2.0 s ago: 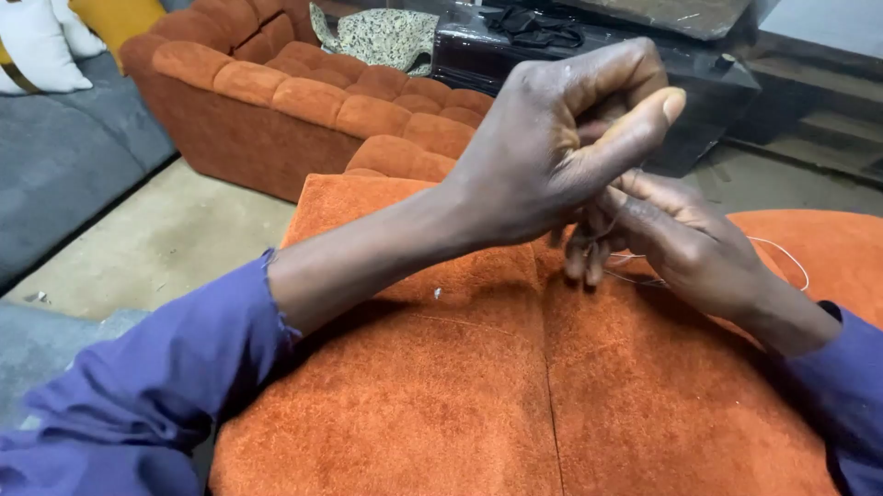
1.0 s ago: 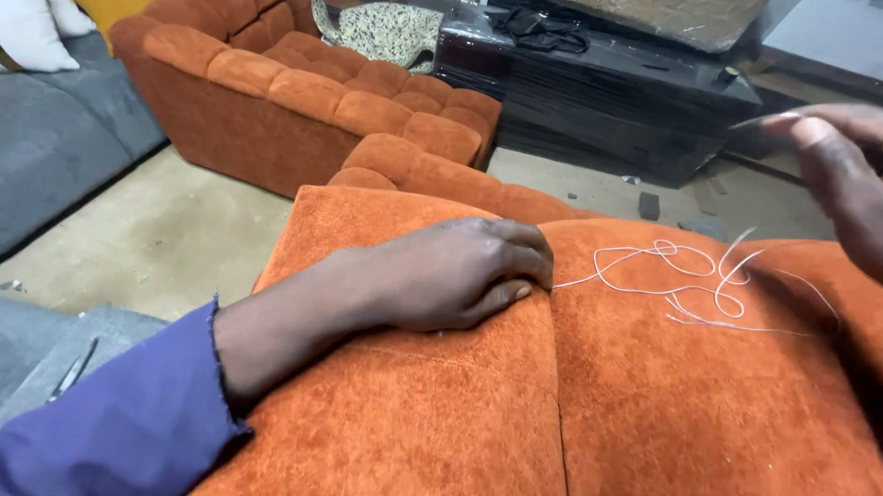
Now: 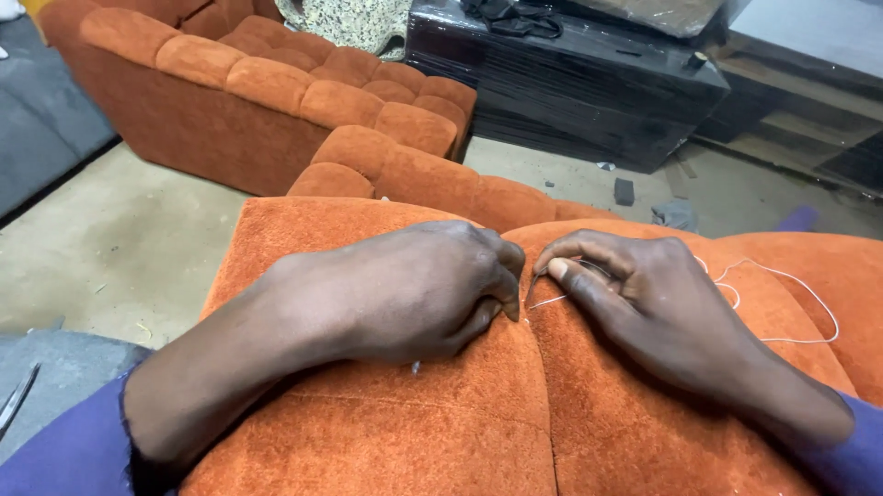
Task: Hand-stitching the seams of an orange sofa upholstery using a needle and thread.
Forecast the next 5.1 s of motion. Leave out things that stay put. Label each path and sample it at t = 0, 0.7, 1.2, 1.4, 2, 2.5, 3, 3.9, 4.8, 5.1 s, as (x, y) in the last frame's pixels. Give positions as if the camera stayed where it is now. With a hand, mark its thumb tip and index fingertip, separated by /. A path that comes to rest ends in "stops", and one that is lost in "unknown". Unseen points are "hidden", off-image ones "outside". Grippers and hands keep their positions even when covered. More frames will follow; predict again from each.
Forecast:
white thread: (773, 282) (766, 278) (758, 276) (754, 269) (766, 261) (695, 319) (670, 308) (667, 309) (705, 335) (697, 326)
left hand: (493, 301)/(488, 329) (493, 297)/(511, 317) (495, 296)/(507, 321) (488, 292)/(511, 310) (496, 290)/(512, 309) (497, 293)/(520, 308) (499, 296)/(521, 311) (491, 314)/(525, 341) (481, 310)/(530, 344) (473, 311)/(526, 343)
right hand: (559, 265)/(538, 280) (550, 270)/(532, 264) (553, 269)/(533, 270) (549, 268)/(525, 282) (527, 261)/(523, 288) (532, 268)/(524, 292) (523, 285)/(525, 311) (529, 279)/(543, 292) (557, 273)/(554, 289) (551, 280)/(549, 301)

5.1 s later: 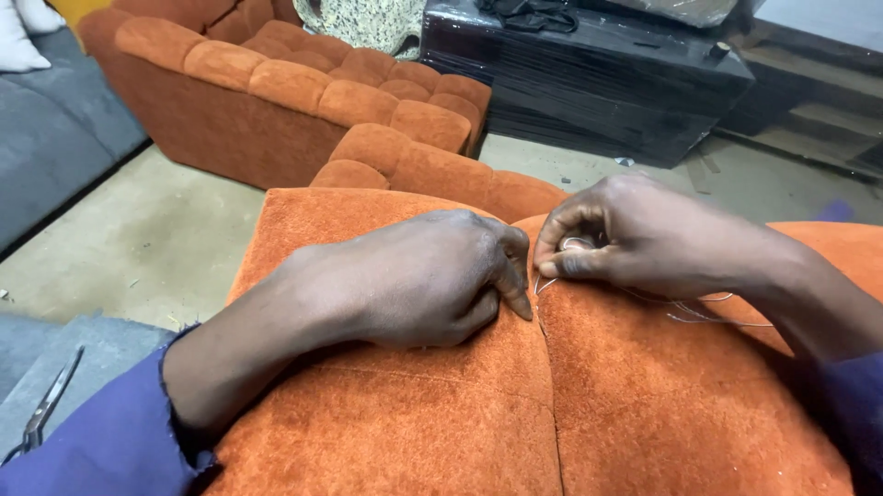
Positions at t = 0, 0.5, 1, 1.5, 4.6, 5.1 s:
curved metal needle: (537, 285) (538, 288) (540, 300) (544, 314) hidden hidden
white thread: (697, 309) (700, 314) (806, 274) (763, 268) (738, 236) (637, 246)
left hand: (477, 292)/(529, 325) (521, 327)/(538, 321) (552, 347)/(543, 319) (555, 304)/(542, 307) (554, 228)/(481, 254) (545, 243)/(554, 230)
right hand: (555, 267)/(553, 286) (535, 272)/(542, 277) (582, 253)/(527, 264) (557, 334)/(537, 299) unknown

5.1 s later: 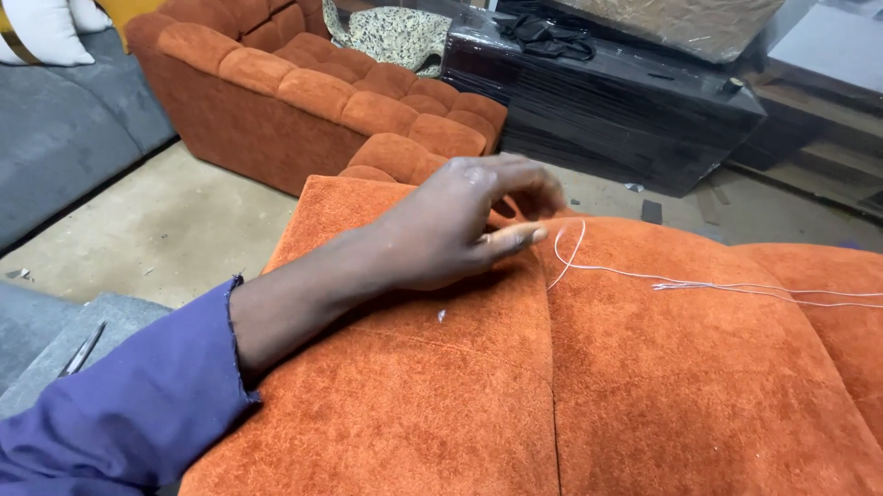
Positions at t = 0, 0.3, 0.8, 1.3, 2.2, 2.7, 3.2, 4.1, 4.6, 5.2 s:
curved metal needle: hidden hidden (573, 265) (544, 265) (545, 265) (546, 265) hidden hidden hidden hidden
white thread: (632, 235) (599, 241) (559, 248) (732, 273) (724, 272) (733, 275) (739, 275) (661, 295) (550, 282) (658, 304)
left hand: (553, 230)/(562, 220) (540, 292)/(529, 283) (517, 291)/(536, 302) (495, 281)/(517, 307) (489, 277)/(487, 302) (485, 280)/(478, 302) (495, 274)/(475, 295) (501, 274)/(507, 296) (502, 276)/(501, 300) (505, 282)/(532, 304)

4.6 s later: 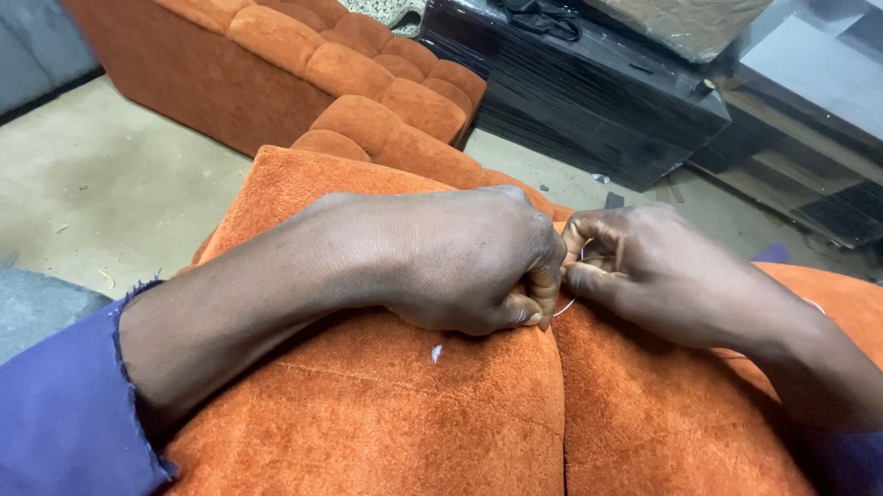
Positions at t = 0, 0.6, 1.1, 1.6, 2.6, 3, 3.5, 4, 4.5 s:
white thread: (566, 306) (693, 345) (690, 345) (821, 311) (693, 345) (696, 344) (678, 339) (679, 336) (580, 298)
left hand: (524, 305)/(520, 333) (528, 315)/(556, 340) (523, 314)/(549, 345) (525, 310)/(551, 344) (520, 316)/(552, 357) (515, 311)/(552, 355) (515, 314)/(550, 364) (498, 309)/(543, 359) (514, 312)/(555, 357)
right hand: (560, 271)/(583, 291) (565, 276)/(568, 301) (560, 278)/(596, 302) (566, 275)/(577, 294) (560, 285)/(591, 302) (572, 269)/(567, 272) (561, 261)/(563, 275) (579, 277)/(577, 282) (574, 270)/(562, 295)

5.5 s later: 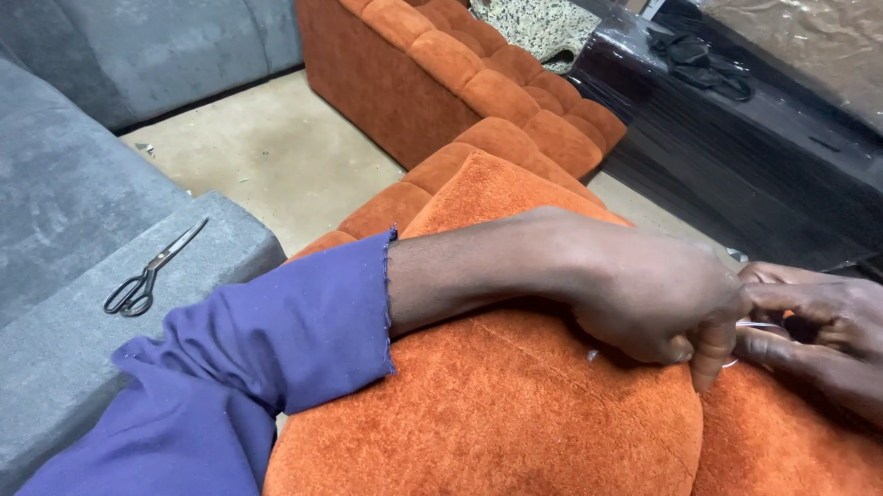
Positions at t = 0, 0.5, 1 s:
white thread: (752, 325) (755, 327) outside
left hand: (675, 348)/(706, 392) (679, 349)/(692, 374) (688, 429)/(687, 374)
right hand: (728, 336)/(700, 346) (710, 338)/(708, 346) (726, 290)/(720, 279)

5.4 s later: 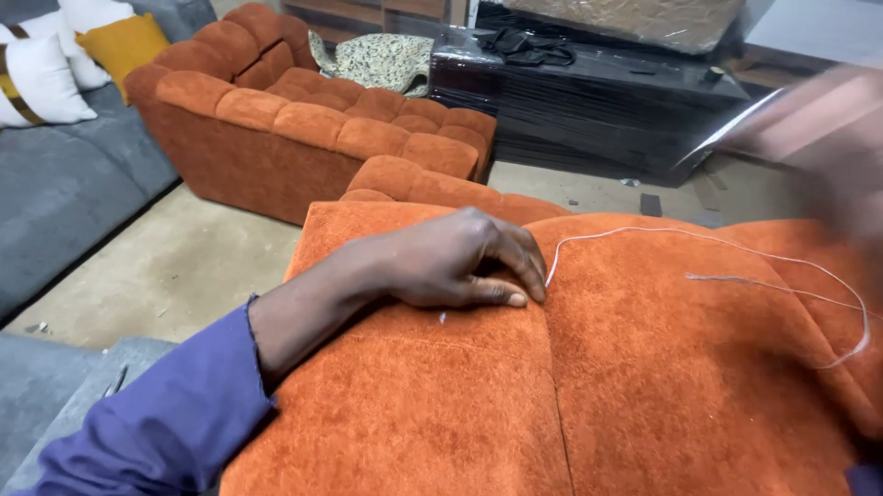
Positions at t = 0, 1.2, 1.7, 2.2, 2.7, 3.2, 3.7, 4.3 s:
curved metal needle: (726, 130) (542, 284) (543, 289) stops
white thread: (745, 251) (766, 263) (751, 266) (754, 263) (760, 259) (772, 265) (776, 264) (786, 268)
left hand: (531, 304)/(543, 305) (510, 299)/(511, 311) (506, 298)/(509, 311) (509, 297)/(518, 316) (513, 297)/(525, 317) (510, 298)/(523, 321) (511, 302)/(527, 321) (518, 306)/(532, 321)
right hand: (707, 172)/(680, 196) (568, 273)/(561, 281) (564, 270)/(553, 277) (554, 268)/(545, 278) (543, 266)/(544, 297) (543, 277)/(543, 303) (546, 274)/(548, 301) (549, 278)/(545, 295)

